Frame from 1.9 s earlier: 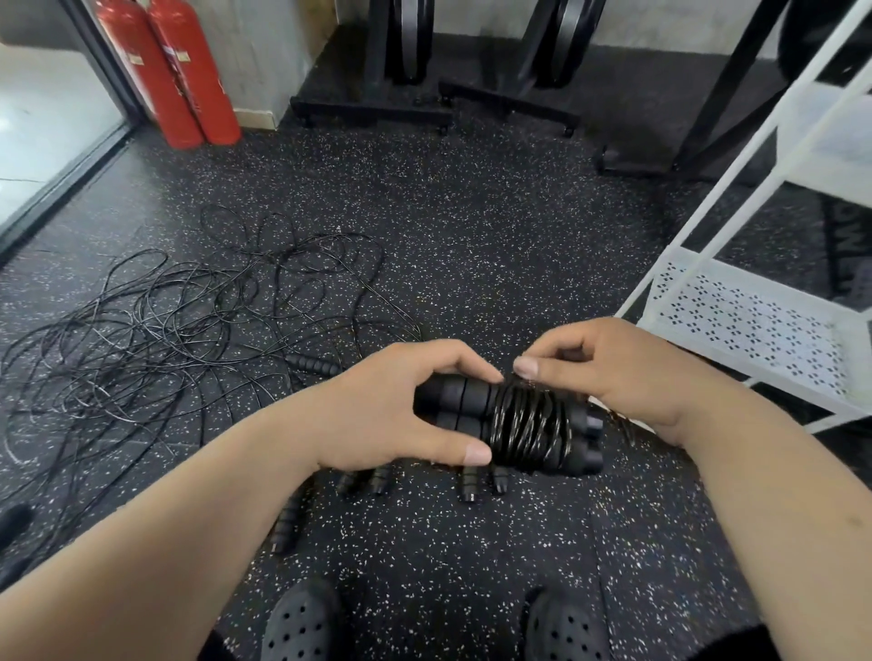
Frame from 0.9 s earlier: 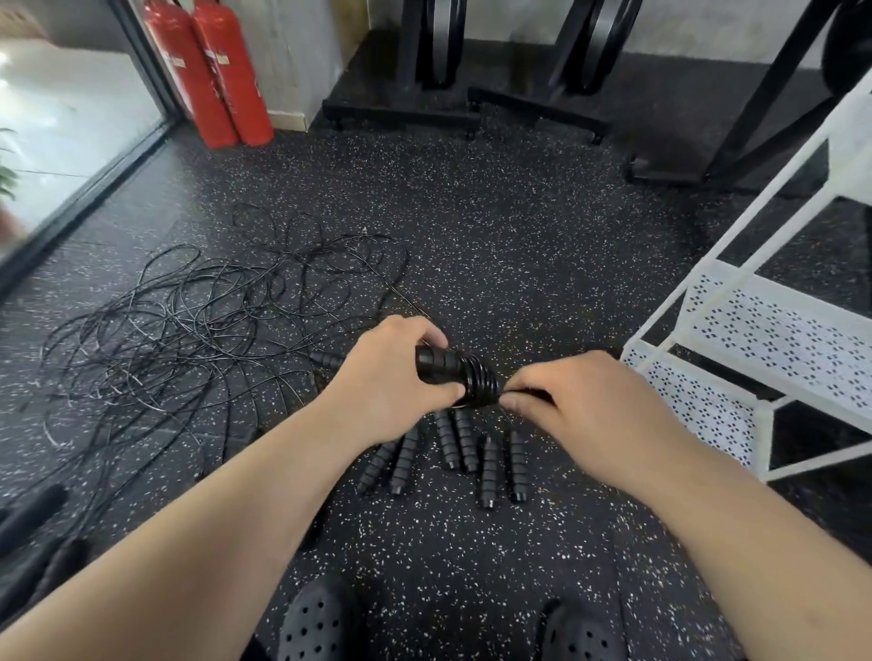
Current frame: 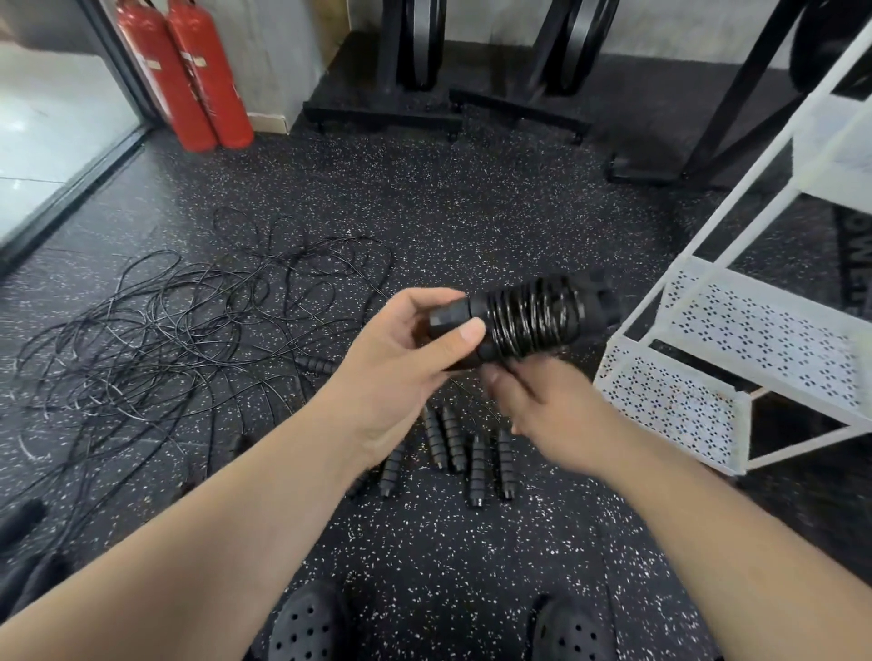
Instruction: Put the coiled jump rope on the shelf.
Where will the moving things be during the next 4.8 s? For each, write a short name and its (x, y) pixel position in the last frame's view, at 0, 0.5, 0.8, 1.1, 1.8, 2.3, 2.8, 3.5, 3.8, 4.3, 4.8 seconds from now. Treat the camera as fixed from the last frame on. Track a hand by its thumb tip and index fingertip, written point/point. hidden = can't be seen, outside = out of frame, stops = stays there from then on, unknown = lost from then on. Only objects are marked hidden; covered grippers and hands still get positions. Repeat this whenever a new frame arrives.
coiled black jump rope: (529, 318) (449, 364) (445, 379) (486, 397) (470, 389) (475, 369) (473, 359) (472, 370) (488, 364) (497, 361) (505, 381)
left hand: (476, 339)/(467, 309) (438, 348)/(415, 322) (448, 360)/(430, 337) (487, 396)/(492, 355) (469, 324)/(483, 326) (472, 324)/(482, 327) (477, 335)/(480, 356) (463, 328)/(480, 348) (485, 343)/(482, 371) (507, 363)/(493, 368) (523, 389)/(493, 373)
right hand: (491, 375)/(495, 406) (452, 398)/(467, 428) (461, 406)/(479, 433) (495, 390)/(501, 393) (489, 341)/(495, 347) (502, 322)/(504, 331) (506, 329)/(511, 321) (521, 355)/(534, 369) (530, 312)/(542, 331) (530, 312)/(528, 327) (526, 328)/(531, 346)

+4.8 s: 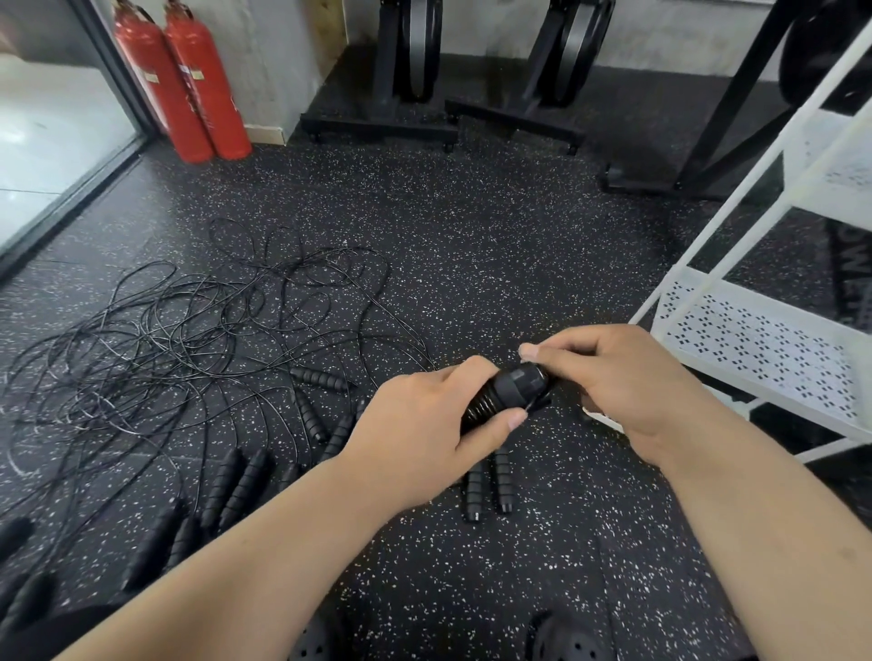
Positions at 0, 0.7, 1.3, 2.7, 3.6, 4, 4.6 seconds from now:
coiled black jump rope: (499, 398) (525, 410) (481, 368) outside hidden hidden hidden
left hand: (517, 407)/(487, 389) (534, 412)/(505, 390) (453, 300)/(475, 336) outside unknown
right hand: (520, 344)/(525, 362) (504, 395)/(484, 400) (520, 329)/(488, 317) outside unknown

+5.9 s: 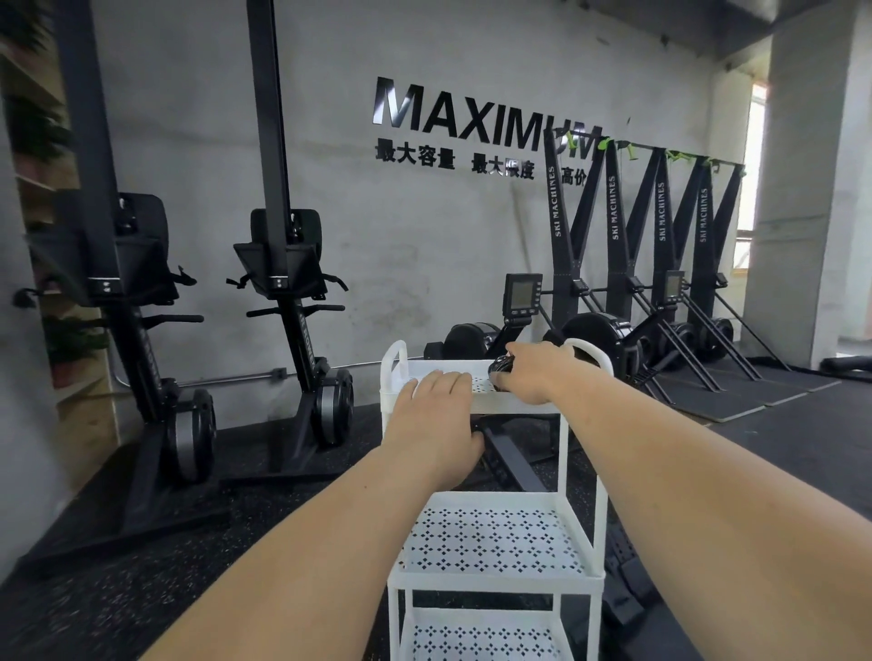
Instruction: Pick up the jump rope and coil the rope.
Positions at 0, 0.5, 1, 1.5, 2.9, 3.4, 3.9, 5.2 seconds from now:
left hand: (478, 424)/(466, 373) (387, 505)/(377, 430) outside outside outside outside outside outside
right hand: (492, 372)/(513, 351) (390, 450)/(419, 400) outside outside outside outside outside outside

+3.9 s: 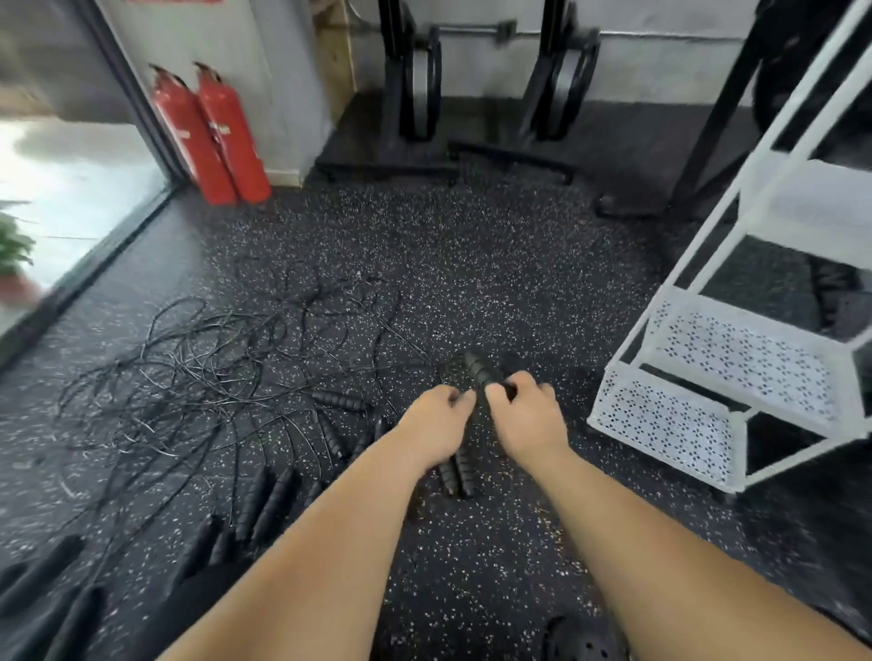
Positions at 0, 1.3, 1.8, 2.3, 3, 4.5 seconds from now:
black jump rope with ribbed foam handles: (484, 377) (432, 344) (433, 344) (433, 349) (435, 350) (375, 320)
left hand: (472, 390)/(462, 396) (414, 344)/(437, 331) (418, 344)/(442, 337) (417, 350)/(444, 344) (467, 365)/(436, 347) (397, 351)/(384, 339)
right hand: (493, 385)/(504, 388) (455, 381)/(456, 330) (452, 381)/(464, 327) (449, 383)/(462, 329) (441, 415)/(453, 376) (517, 328)/(519, 349)

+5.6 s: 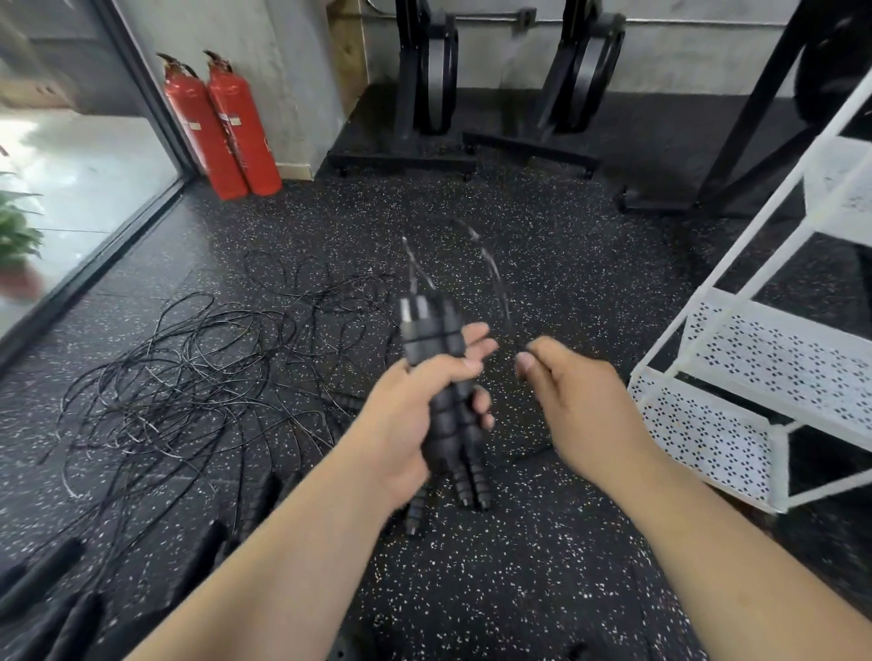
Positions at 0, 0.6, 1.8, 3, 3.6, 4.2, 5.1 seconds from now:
black jump rope with ribbed foam handles: (440, 375) (394, 347) (398, 340) (440, 361) (445, 364) (434, 365) (486, 401)
left hand: (485, 372)/(489, 334) (433, 326)/(449, 292) (438, 318)/(463, 289) (483, 346)/(504, 314) (488, 355)/(503, 326) (479, 348)/(487, 320) (523, 394)/(534, 360)
right hand: (524, 359)/(533, 384) (522, 353)/(518, 377) (518, 367)/(513, 393) (516, 371)/(512, 388) (519, 371)/(515, 394) (524, 369)/(521, 399) (516, 371)/(514, 396)

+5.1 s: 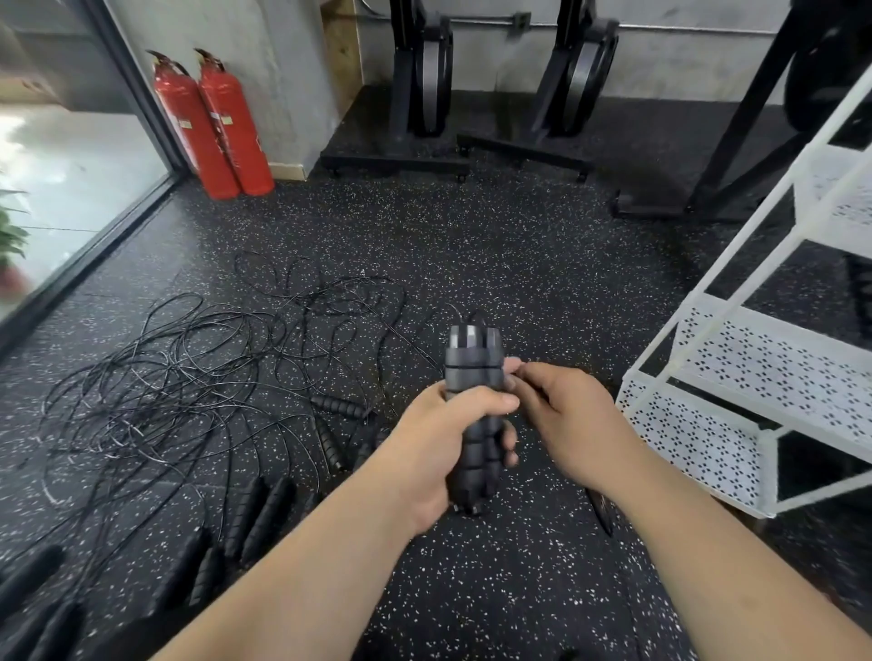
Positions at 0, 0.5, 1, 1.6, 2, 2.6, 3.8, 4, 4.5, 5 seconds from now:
black jump rope with ribbed foam handles: (476, 409) (474, 407) (449, 370) (468, 399) (464, 378) (458, 400) (420, 396) (428, 406) (509, 433) (525, 452)
left hand: (512, 403)/(524, 368) (513, 399)/(525, 362) (452, 396)/(443, 376) (467, 412)/(462, 366) (501, 406)/(486, 396) (501, 355)/(493, 377) (425, 355)/(457, 362) (432, 357)/(476, 376) (524, 483)/(488, 362) (496, 467)/(484, 422)
right hand: (506, 379)/(504, 404) (505, 388)/(495, 394) (583, 349)/(579, 358) (539, 369)/(505, 348) (547, 347)/(525, 363) (525, 353)/(511, 358) (452, 443)/(452, 374) (459, 442)/(453, 388) (558, 428)/(555, 450) (578, 403)/(535, 464)

